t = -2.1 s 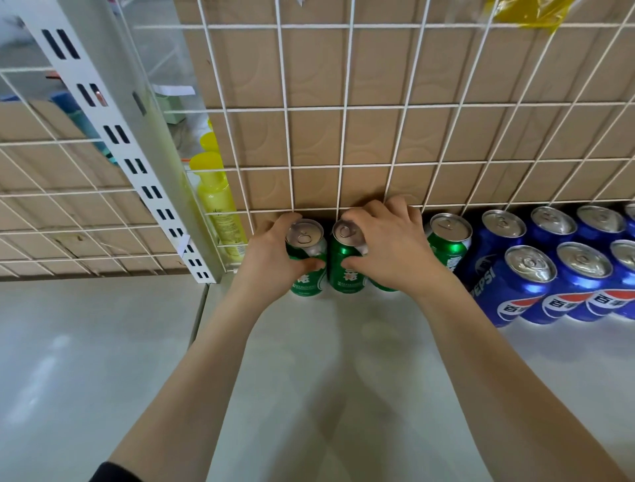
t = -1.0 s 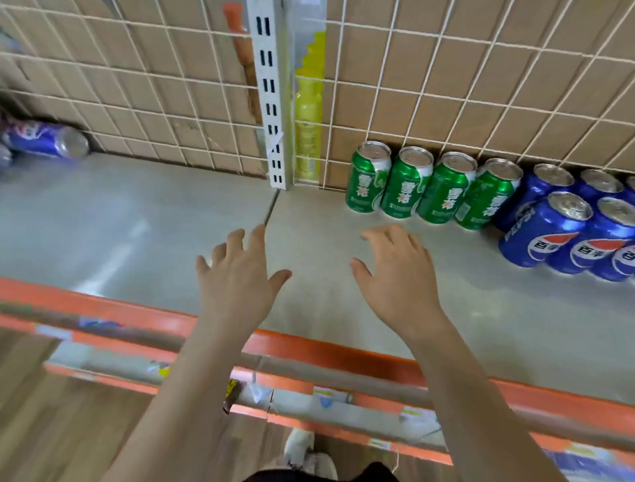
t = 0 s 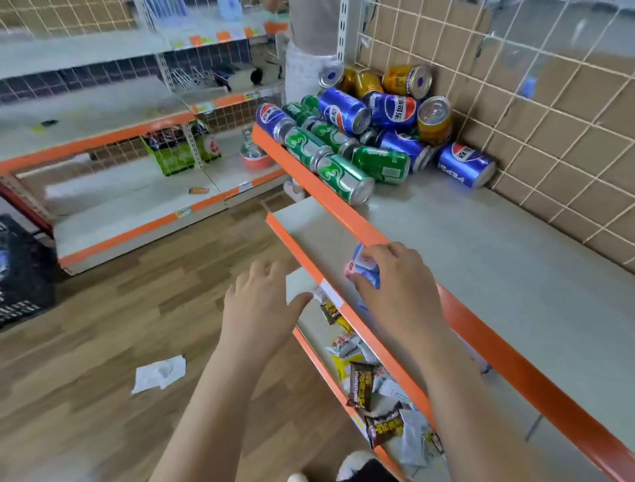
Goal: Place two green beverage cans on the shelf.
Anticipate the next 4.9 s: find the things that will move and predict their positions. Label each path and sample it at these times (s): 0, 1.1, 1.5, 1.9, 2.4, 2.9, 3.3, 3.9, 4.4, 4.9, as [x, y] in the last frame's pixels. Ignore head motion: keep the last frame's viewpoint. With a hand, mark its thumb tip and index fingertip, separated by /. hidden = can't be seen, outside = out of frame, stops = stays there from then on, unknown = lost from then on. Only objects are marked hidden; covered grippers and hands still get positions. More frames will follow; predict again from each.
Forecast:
green Sprite can: [308, 149] [308, 149] [311, 154] [312, 146] [322, 137] [330, 143] [335, 143] [330, 151] [331, 154] [398, 205]
green Sprite can: [345, 180] [345, 180] [338, 179] [352, 175] [360, 170] [369, 178] [376, 183] [382, 192] [385, 209] [454, 292]
left hand: [310, 283]/[283, 259] [290, 151]/[304, 114] [294, 155]/[311, 126] [294, 147]/[314, 121] [330, 134]/[340, 117] [347, 135]/[341, 121] [356, 130]/[357, 107] [346, 134]/[360, 119] [349, 136]/[369, 122] [418, 185]/[446, 169]
right hand: [354, 273]/[363, 255] [310, 175]/[336, 154] [319, 169]/[336, 150] [326, 159]/[342, 136] [348, 151]/[359, 132] [355, 152]/[377, 140] [359, 156]/[385, 144] [367, 160]/[391, 151] [372, 172]/[399, 163] [441, 254]/[482, 248]

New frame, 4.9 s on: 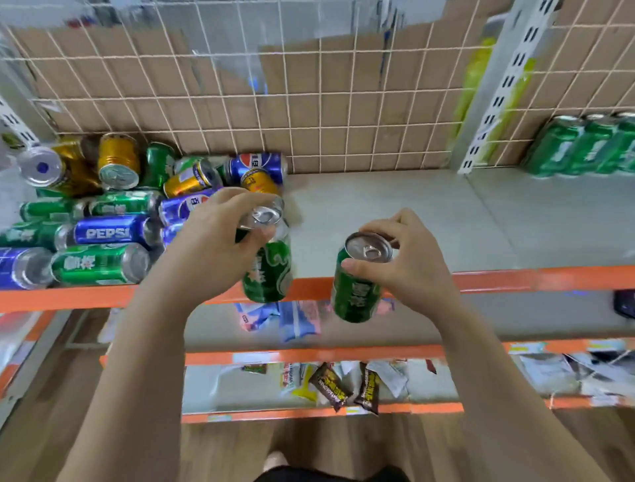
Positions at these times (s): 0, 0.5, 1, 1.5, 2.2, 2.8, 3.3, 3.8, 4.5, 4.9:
green Sprite can: [266, 256] [546, 249] outside outside outside outside outside outside outside hidden
green Sprite can: [359, 278] [608, 286] outside outside outside outside outside outside outside hidden
left hand: [267, 226]/[276, 196] [535, 215]/[555, 193] outside outside outside outside/[634, 127] outside outside/[621, 127] [558, 239]/[513, 219] [464, 303]/[385, 307]
right hand: [337, 266]/[351, 234] [570, 263]/[591, 228] outside outside outside outside outside outside [582, 232]/[558, 209] [459, 298]/[430, 279]

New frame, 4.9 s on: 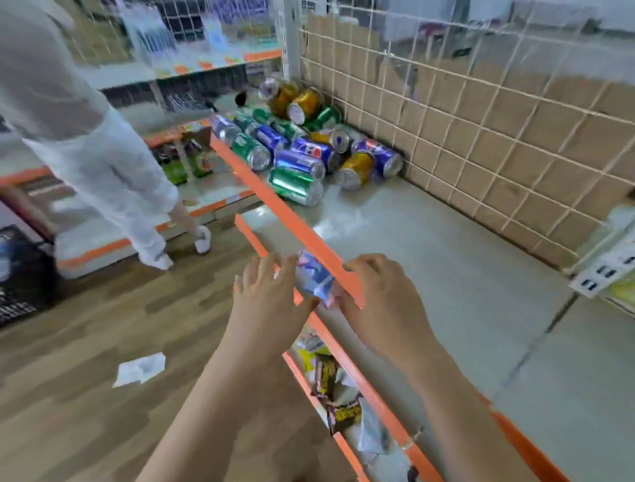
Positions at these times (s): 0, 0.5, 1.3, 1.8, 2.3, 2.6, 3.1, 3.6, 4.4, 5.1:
green Sprite can: [250, 151] [250, 151] [250, 151] [250, 151] [250, 149] [251, 141] [257, 146] [256, 140] [304, 170] outside
green Sprite can: [295, 186] [295, 186] [272, 180] [264, 154] [258, 145] [255, 144] [255, 144] [261, 148] [313, 191] outside
left hand: [327, 291]/[298, 256] [244, 216]/[232, 187] [234, 152]/[238, 122] [244, 159]/[255, 131] [240, 151]/[251, 128] [250, 135]/[261, 120] [263, 119]/[266, 124] [266, 123]/[263, 117] [305, 148]/[336, 148] outside
right hand: [343, 298]/[348, 276] [271, 200]/[280, 180] [266, 185]/[271, 169] [253, 153]/[260, 132] [254, 139]/[267, 121] [257, 142]/[262, 124] [251, 126]/[265, 127] [260, 134]/[273, 135] [317, 179]/[345, 164] outside

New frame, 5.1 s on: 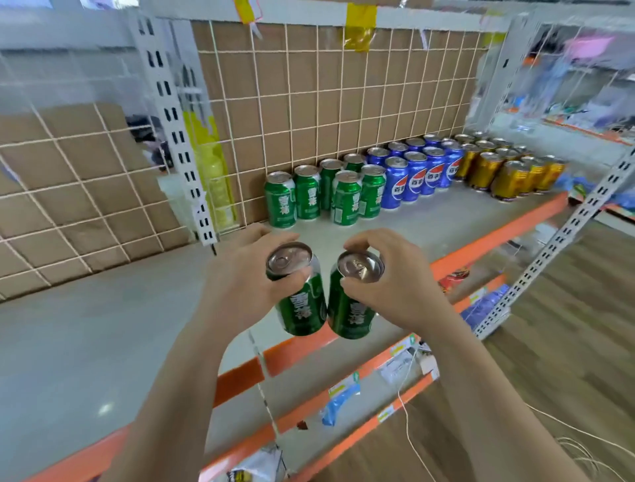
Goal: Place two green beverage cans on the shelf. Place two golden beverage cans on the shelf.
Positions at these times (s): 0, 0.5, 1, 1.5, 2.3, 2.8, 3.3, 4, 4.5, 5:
green Sprite can: [297, 290] [312, 225] [294, 213] [293, 219] stops
green Sprite can: [354, 295] [349, 227] [325, 204] stops
left hand: [306, 268]/[298, 234] [328, 205]/[313, 191] [298, 195]/[292, 181] [300, 200]/[280, 182] [278, 225]/[239, 203] [62, 435]/outside outside outside outside outside
right hand: [344, 281]/[344, 251] [346, 211]/[341, 190] [323, 189]/[317, 173] [318, 193]/[307, 175] [300, 217]/[283, 199] [118, 400]/[94, 369] outside outside outside outside

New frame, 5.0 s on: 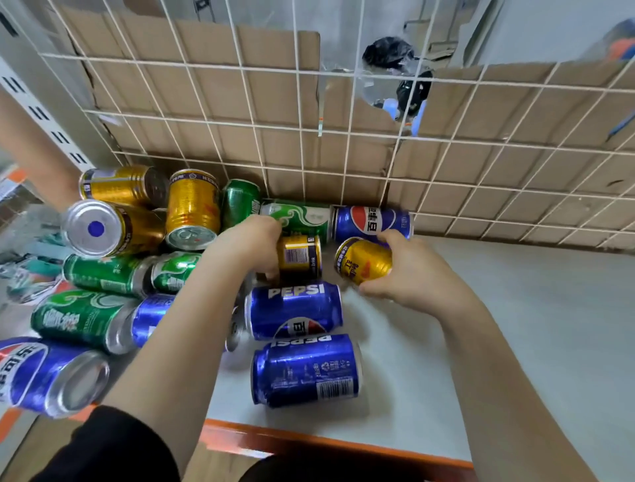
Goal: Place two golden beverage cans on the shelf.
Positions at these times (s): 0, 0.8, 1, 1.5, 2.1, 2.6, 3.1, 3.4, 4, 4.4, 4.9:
golden beverage can: [296, 258] [324, 250] [324, 250] [357, 254] outside outside outside outside outside outside outside
golden beverage can: [364, 261] [384, 268] [384, 268] [423, 273] outside outside outside outside outside outside outside
left hand: [274, 276]/[277, 243] [332, 262]/[338, 211] [324, 263]/[338, 211] [380, 258]/[365, 206] outside unknown
right hand: [357, 288]/[372, 233] [374, 269]/[380, 218] [370, 272]/[386, 224] [409, 268]/[425, 247] outside unknown

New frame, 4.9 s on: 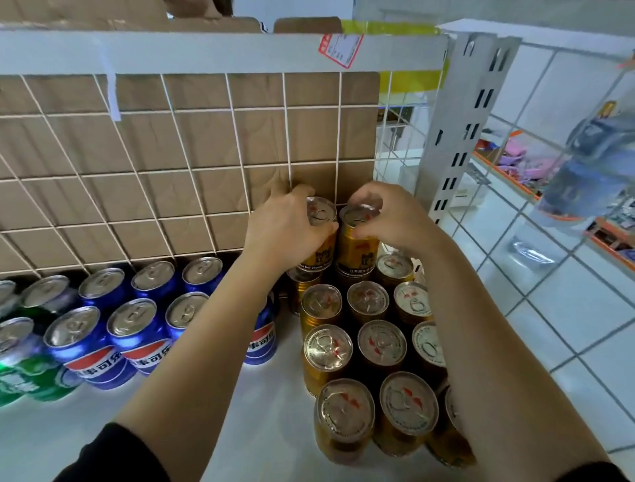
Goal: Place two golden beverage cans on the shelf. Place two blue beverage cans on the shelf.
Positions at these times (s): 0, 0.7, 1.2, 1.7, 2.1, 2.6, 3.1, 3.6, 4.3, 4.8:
golden beverage can: [316, 237] [308, 247] [308, 248] [299, 253] [299, 253] hidden hidden hidden hidden hidden
left hand: [337, 220]/[312, 186] [325, 232]/[303, 204] [322, 241]/[293, 198] [312, 307]/[280, 242] [169, 472]/[100, 400] outside unknown
right hand: [350, 235]/[344, 205] [348, 238]/[340, 203] [341, 246]/[351, 202] [311, 311]/[321, 260] [194, 451]/[199, 373] outside unknown

